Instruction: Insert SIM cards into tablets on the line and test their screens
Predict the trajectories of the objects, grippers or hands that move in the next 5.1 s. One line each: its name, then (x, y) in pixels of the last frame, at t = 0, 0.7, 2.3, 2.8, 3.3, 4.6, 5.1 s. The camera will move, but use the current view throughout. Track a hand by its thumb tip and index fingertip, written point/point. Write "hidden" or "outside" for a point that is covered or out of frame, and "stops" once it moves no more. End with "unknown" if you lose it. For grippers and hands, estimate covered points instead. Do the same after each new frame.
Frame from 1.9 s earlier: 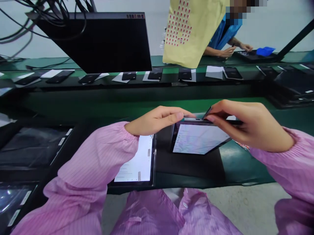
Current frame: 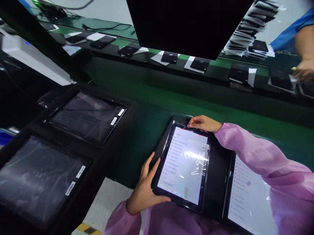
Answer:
tablet with protective film: (184, 165) (183, 165) (199, 91) (210, 92) stops
black foam tray: (217, 180) (217, 180) (233, 102) outside stops
black foam tray: (64, 144) (64, 144) (64, 144) (68, 151) (183, 173) (205, 188) (205, 188)
tablet with two white labels: (39, 180) (39, 180) (39, 180) (43, 181) (152, 176) (178, 177) (178, 177)
tablet with two white labels: (86, 117) (86, 117) (86, 117) (89, 121) (216, 165) (237, 197) (237, 197)
thin dark pry tool: hidden hidden hidden hidden hidden (262, 178) (256, 190)
left hand: (169, 201)/(158, 159) (170, 199)/(158, 160) (200, 108)/(186, 97) (8, 234)/(10, 232) unknown

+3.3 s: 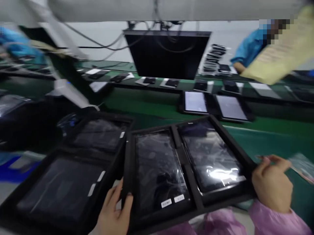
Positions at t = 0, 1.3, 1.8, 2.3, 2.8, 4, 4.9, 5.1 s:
black foam tray: (184, 166) (207, 176) stops
tablet with two white labels: (158, 171) (181, 171) stops
tablet with two white labels: (210, 155) (232, 180) stops
thin dark pry tool: hidden (246, 158) (243, 168) (239, 178) (235, 191) (245, 181) (238, 163) (239, 162)
right hand: (258, 158)/(263, 156) (253, 161)/(251, 161) (244, 164)/(242, 163) (238, 169)/(236, 168) (237, 191)/(234, 192) (250, 185)/(247, 182) (241, 163)/(240, 164) (241, 163)/(240, 164)

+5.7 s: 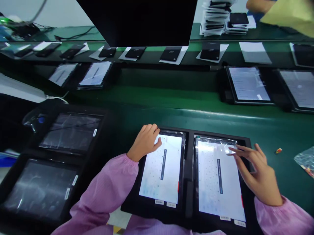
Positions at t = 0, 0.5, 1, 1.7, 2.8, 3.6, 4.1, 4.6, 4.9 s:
tablet with two white labels: (163, 167) (159, 183) (159, 185) (155, 189) (158, 174) (164, 154) stops
tablet with two white labels: (219, 179) (219, 179) (219, 179) (219, 179) (219, 179) (217, 175) (247, 194) (257, 210) (268, 221)
thin dark pry tool: (232, 154) (188, 145) (179, 153) hidden hidden hidden outside outside outside
small orange SIM card: hidden hidden hidden (170, 148) (163, 119) stops
left hand: (159, 136)/(159, 133) (148, 149)/(159, 154) (153, 157)/(159, 160) (145, 148)/(142, 143) (152, 129)/(150, 125) (211, 143)/(207, 140) (245, 156)/(252, 162) (277, 193)/(293, 198) (295, 196)/(303, 195)
right hand: (234, 158)/(232, 156) (195, 149)/(195, 151) (182, 156)/(184, 157) (148, 152)/(153, 155) (178, 127)/(180, 120) (275, 147)/(279, 150) outside outside outside

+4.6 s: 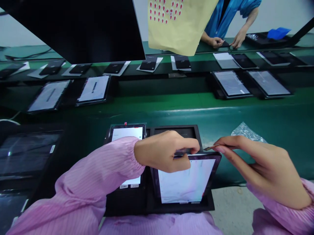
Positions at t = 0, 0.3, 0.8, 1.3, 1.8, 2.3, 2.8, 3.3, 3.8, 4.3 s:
tablet with two white labels: (127, 155) (127, 155) (127, 155) (127, 155) (127, 155) (127, 155) (127, 155) (127, 155) (127, 155) (123, 161)
tablet with two white labels: (185, 178) (186, 185) (174, 187) (168, 189) (169, 187) (175, 182) (179, 179) (180, 160) (175, 148) (169, 84)
thin dark pry tool: (210, 148) (210, 152) (182, 155) hidden hidden hidden hidden (214, 125) hidden hidden
left hand: (182, 157)/(193, 158) (190, 156)/(187, 152) (175, 156)/(167, 156) (172, 157)/(165, 160) (172, 157)/(165, 157) (171, 152)/(165, 151) (176, 147)/(169, 146) (163, 109)/(171, 118) (119, 121)/(120, 114) (118, 192)/(100, 165)
right hand: (223, 150)/(218, 151) (220, 152)/(216, 153) (188, 154)/(187, 157) (183, 158)/(184, 162) (180, 158)/(188, 166) (178, 152)/(186, 158) (179, 153)/(182, 156) (213, 122)/(217, 126) (164, 120)/(164, 118) (118, 126)/(128, 126)

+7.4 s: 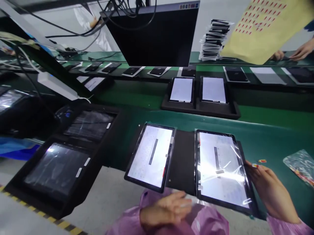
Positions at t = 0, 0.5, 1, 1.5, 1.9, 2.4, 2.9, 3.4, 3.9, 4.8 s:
thin dark pry tool: hidden (221, 149) (222, 147) (212, 172) (207, 170) (218, 170) (216, 164) (228, 172) hidden hidden
right hand: (257, 167)/(257, 170) (224, 152)/(224, 148) (225, 151)/(223, 146) (219, 173)/(214, 167) (214, 172)/(209, 173) (224, 173)/(218, 171) (218, 167)/(214, 165) (231, 174)/(226, 171) (219, 160)/(215, 158) (227, 207)/(216, 201)

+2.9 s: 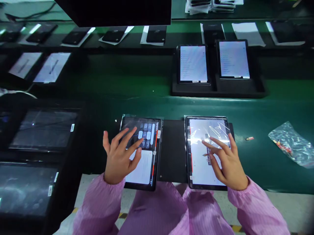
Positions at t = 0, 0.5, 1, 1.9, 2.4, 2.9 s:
thin dark pry tool: (207, 155) (219, 162) hidden hidden hidden hidden
left hand: (139, 147)/(146, 140) (139, 144)/(145, 138) (147, 146)/(150, 142) (146, 152)/(151, 142) (148, 141)/(151, 129) (150, 141)/(151, 130)
right hand: (210, 157)/(205, 156) (223, 162)/(218, 161) (211, 150)/(207, 149) (217, 193)/(207, 190) (213, 185)/(206, 187) unknown

